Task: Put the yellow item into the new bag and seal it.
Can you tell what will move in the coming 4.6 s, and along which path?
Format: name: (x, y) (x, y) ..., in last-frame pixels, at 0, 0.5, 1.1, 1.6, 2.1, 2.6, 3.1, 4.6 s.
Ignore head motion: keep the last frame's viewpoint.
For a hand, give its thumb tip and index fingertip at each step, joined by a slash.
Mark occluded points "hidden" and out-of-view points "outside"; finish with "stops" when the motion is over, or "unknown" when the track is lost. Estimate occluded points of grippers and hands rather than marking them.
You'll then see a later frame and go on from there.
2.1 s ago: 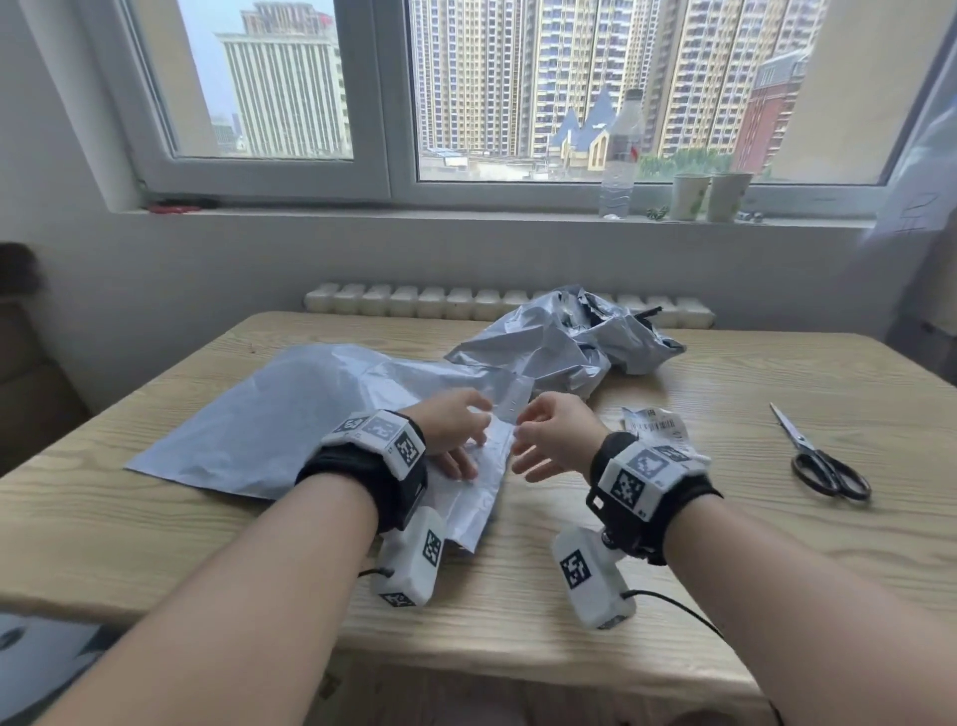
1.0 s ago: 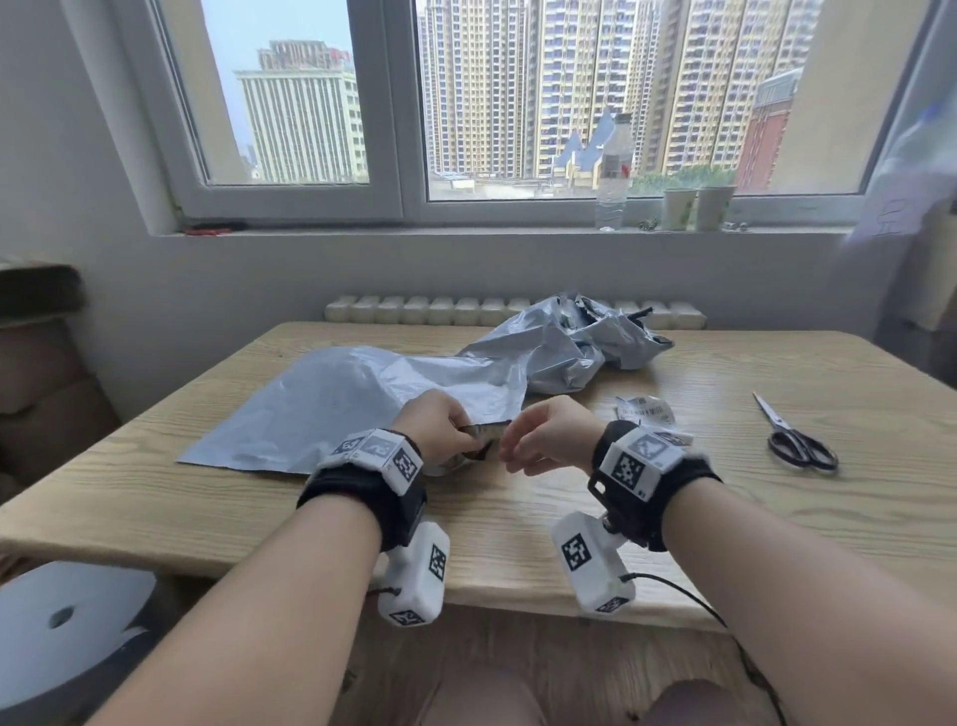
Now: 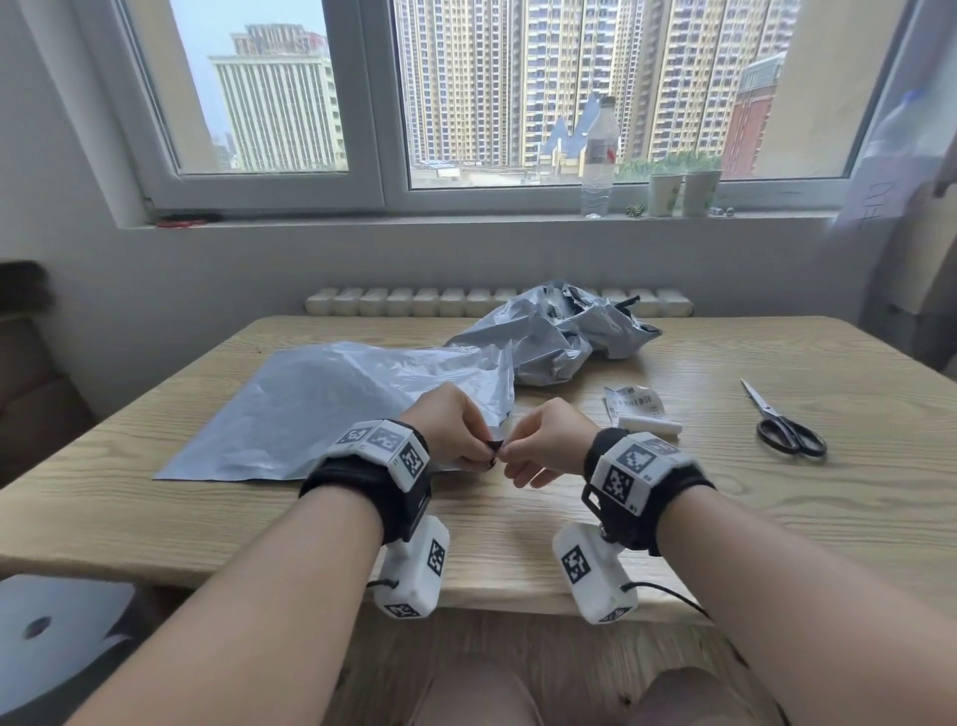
clear plastic liner strip: (498, 452) (525, 445) (533, 392) (547, 380) (544, 386) (625, 406) (710, 427) (637, 356)
left hand: (490, 462)/(491, 457) (483, 465)/(485, 467) (531, 426)/(492, 421) (487, 433)/(482, 430) (506, 437)/(487, 429) (515, 440)/(497, 435) (519, 440)/(496, 440) (610, 399)/(612, 356)
right hand: (500, 454)/(504, 462) (549, 440)/(546, 452) (548, 390)/(548, 396) (572, 373)/(561, 368) (558, 404)/(559, 385) (733, 382)/(725, 381) (737, 376)/(716, 364) (638, 318)/(641, 344)

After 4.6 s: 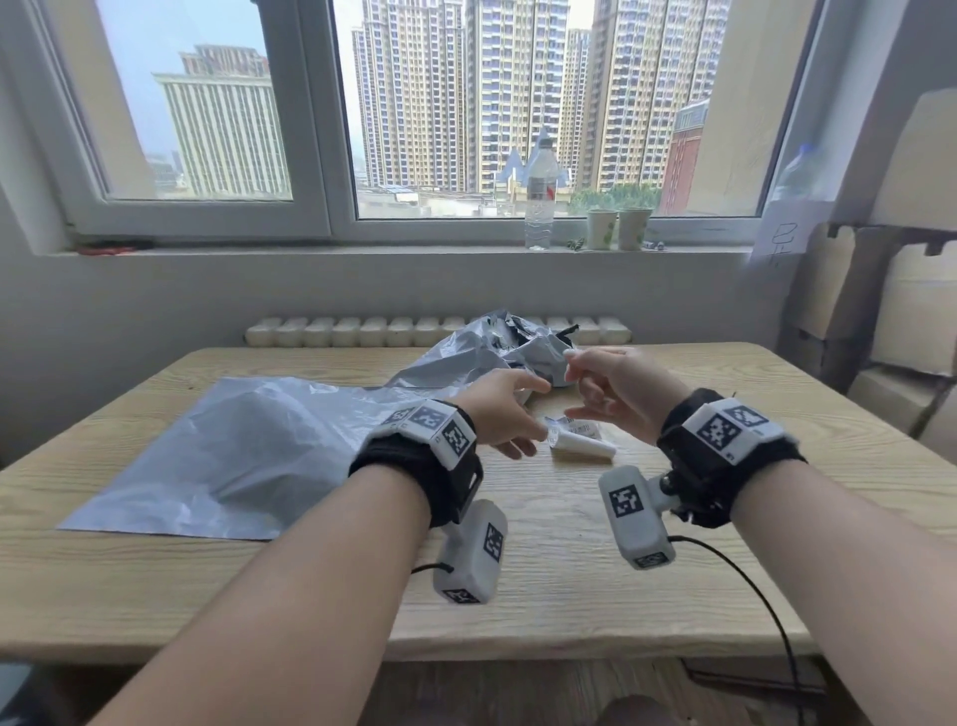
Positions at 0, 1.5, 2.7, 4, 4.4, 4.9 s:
flat gray mailer bag: (266, 449) (266, 449) (382, 449) (378, 426) (371, 337) (390, 301)
left hand: (542, 434)/(546, 390) (444, 407)/(459, 409) (443, 391)/(440, 379) (411, 323)/(408, 323) (366, 212)/(361, 215) (294, 135)/(286, 144)
right hand: (565, 355)/(567, 381) (512, 415)/(510, 423) (480, 479)/(478, 471) (474, 434)/(488, 425) (504, 369)/(511, 359) (525, 197)/(538, 186)

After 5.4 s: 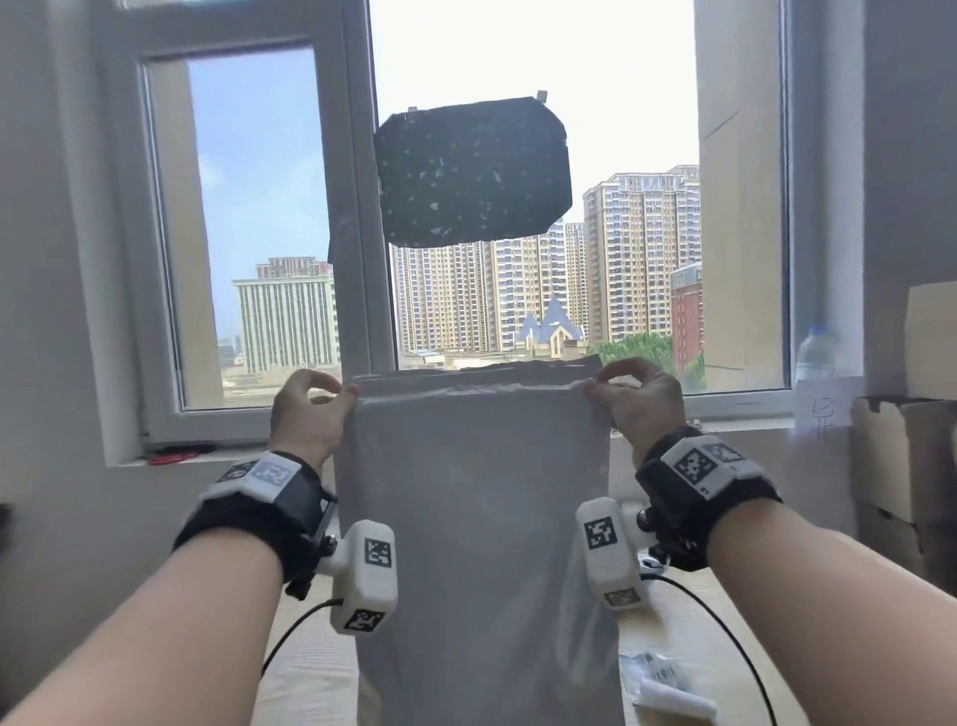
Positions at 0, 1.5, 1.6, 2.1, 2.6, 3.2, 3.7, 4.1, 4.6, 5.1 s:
flat gray mailer bag: (478, 561) (485, 563) (485, 562) (489, 595) (481, 671) (460, 704) outside outside stops
left hand: (358, 383)/(342, 388) (370, 427)/(364, 423) (367, 419)/(359, 413) (353, 437)/(348, 431) (323, 423)/(323, 426) (369, 579)/(361, 569) (429, 699)/(430, 637) (518, 640)/(511, 620) (579, 646)/(579, 637) (590, 640)/(589, 632)
right hand: (582, 381)/(593, 374) (610, 422)/(603, 418) (604, 418)/(600, 407) (593, 415)/(594, 414) (586, 405)/(599, 411) (542, 559)/(543, 555) (461, 687)/(474, 642) (577, 623)/(579, 629) (672, 715)/(662, 679) (671, 661)/(674, 655)

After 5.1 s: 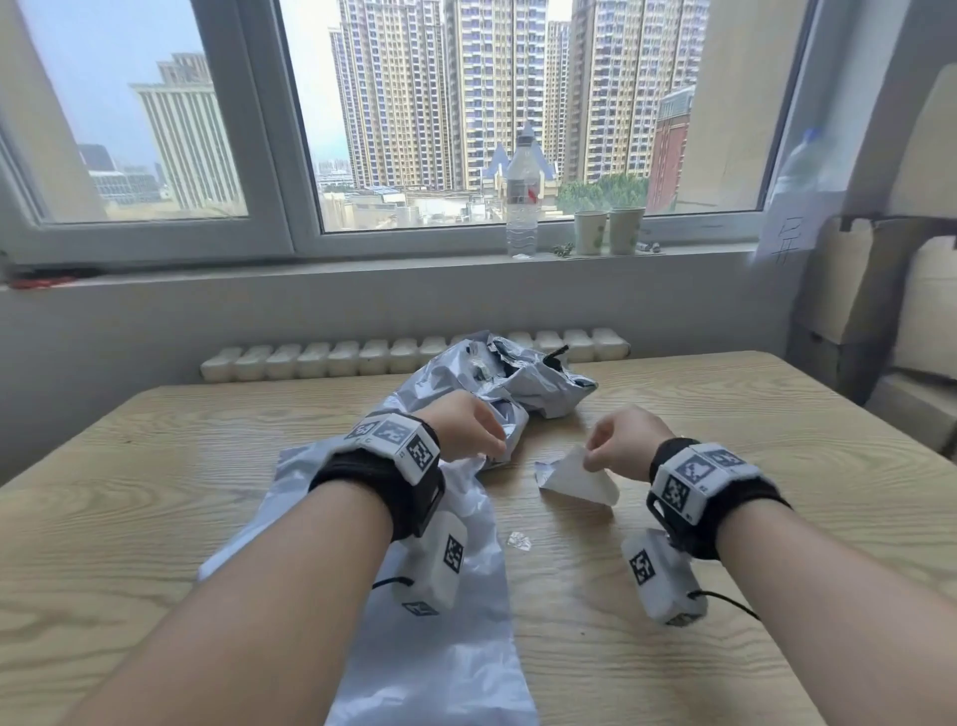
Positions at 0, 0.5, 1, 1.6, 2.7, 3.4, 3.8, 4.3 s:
white shipping label: (577, 477) (565, 482) (581, 475) (595, 469) (530, 385) (504, 382) (478, 373) (475, 380)
clear plastic liner strip: (519, 539) (519, 539) (519, 539) (519, 539) (534, 548) (557, 517) (558, 518) (618, 527)
left hand: (503, 450)/(504, 443) (534, 471)/(534, 464) (553, 499)/(539, 475) (566, 472)/(569, 476) (520, 424)/(518, 377) (499, 417)/(502, 381) (493, 389)/(474, 356) (492, 421)/(474, 369)
right hand: (583, 465)/(587, 460) (578, 500)/(567, 476) (571, 477)/(579, 472) (577, 463)/(583, 468) (605, 441)/(598, 432) (575, 449)/(580, 444) (571, 460)/(577, 458) (638, 436)/(613, 437)

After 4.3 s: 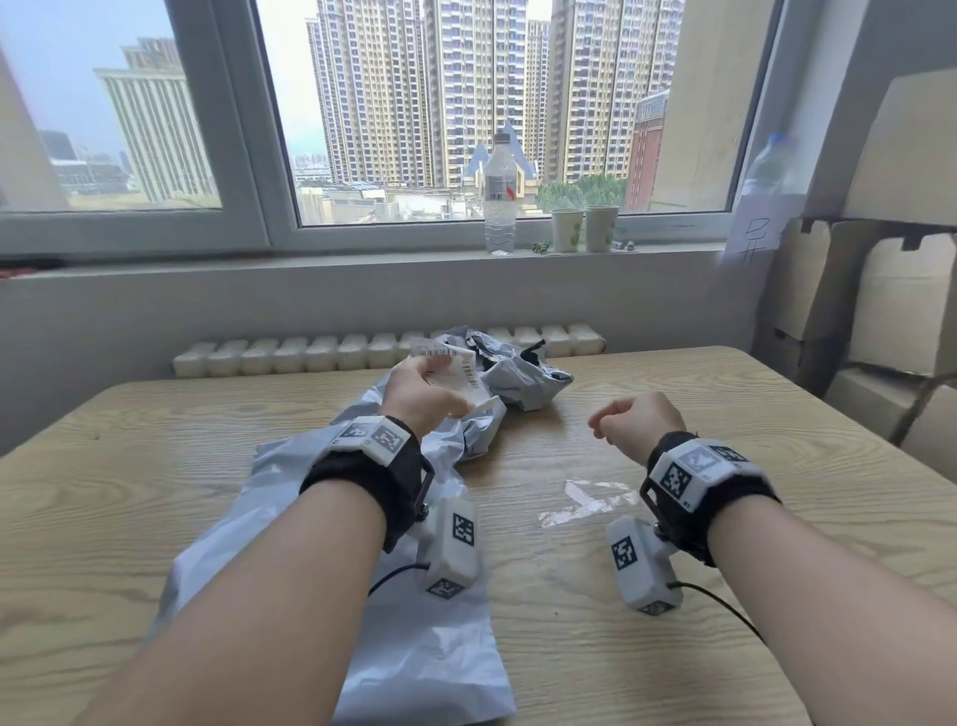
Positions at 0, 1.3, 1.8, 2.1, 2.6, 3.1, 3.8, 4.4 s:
white shipping label: (453, 371) (353, 473) (358, 496) (353, 504) (347, 503) (362, 507) (360, 527) (366, 516)
left hand: (470, 412)/(452, 362) (338, 533)/(345, 462) (346, 553)/(352, 477) (344, 553)/(334, 482) (314, 504)/(332, 448) (342, 554)/(341, 489) (350, 561)/(327, 538) (334, 543)/(321, 489)
right hand: (610, 425)/(587, 426) (358, 528)/(375, 464) (359, 549)/(379, 475) (359, 554)/(379, 474) (341, 511)/(355, 469) (351, 550)/(385, 470) (343, 499)/(343, 489) (352, 520)/(378, 451)

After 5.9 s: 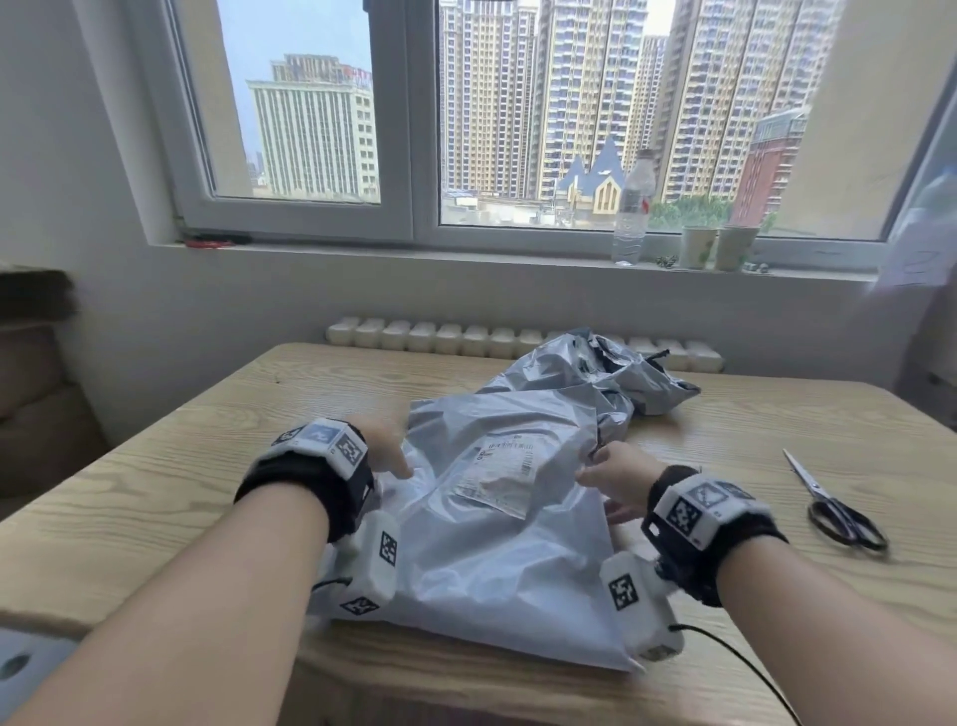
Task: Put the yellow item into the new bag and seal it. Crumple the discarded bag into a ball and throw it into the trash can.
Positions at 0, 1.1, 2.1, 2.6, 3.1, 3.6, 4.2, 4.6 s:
flat gray mailer bag: (486, 516) (398, 425) (338, 419) stops
torn crumpled gray bag: (595, 377) (595, 377) (577, 375) (590, 379) (580, 385) (609, 373) (618, 356) (614, 351)
white shipping label: (501, 472) (406, 377) (385, 388) stops
left hand: (410, 463)/(393, 452) (339, 395)/(318, 362) (485, 399)/(476, 369) (532, 409)/(520, 367) (561, 433)/(524, 351) (600, 394)/(601, 362) (576, 340)/(587, 345) (577, 312)/(590, 303)
right hand: (578, 478)/(585, 485) (484, 394)/(443, 371) (574, 392)/(557, 375) (584, 454)/(587, 414) (617, 403)/(601, 412) (622, 375)/(602, 371) (631, 321)/(635, 319) (637, 312)/(603, 366)

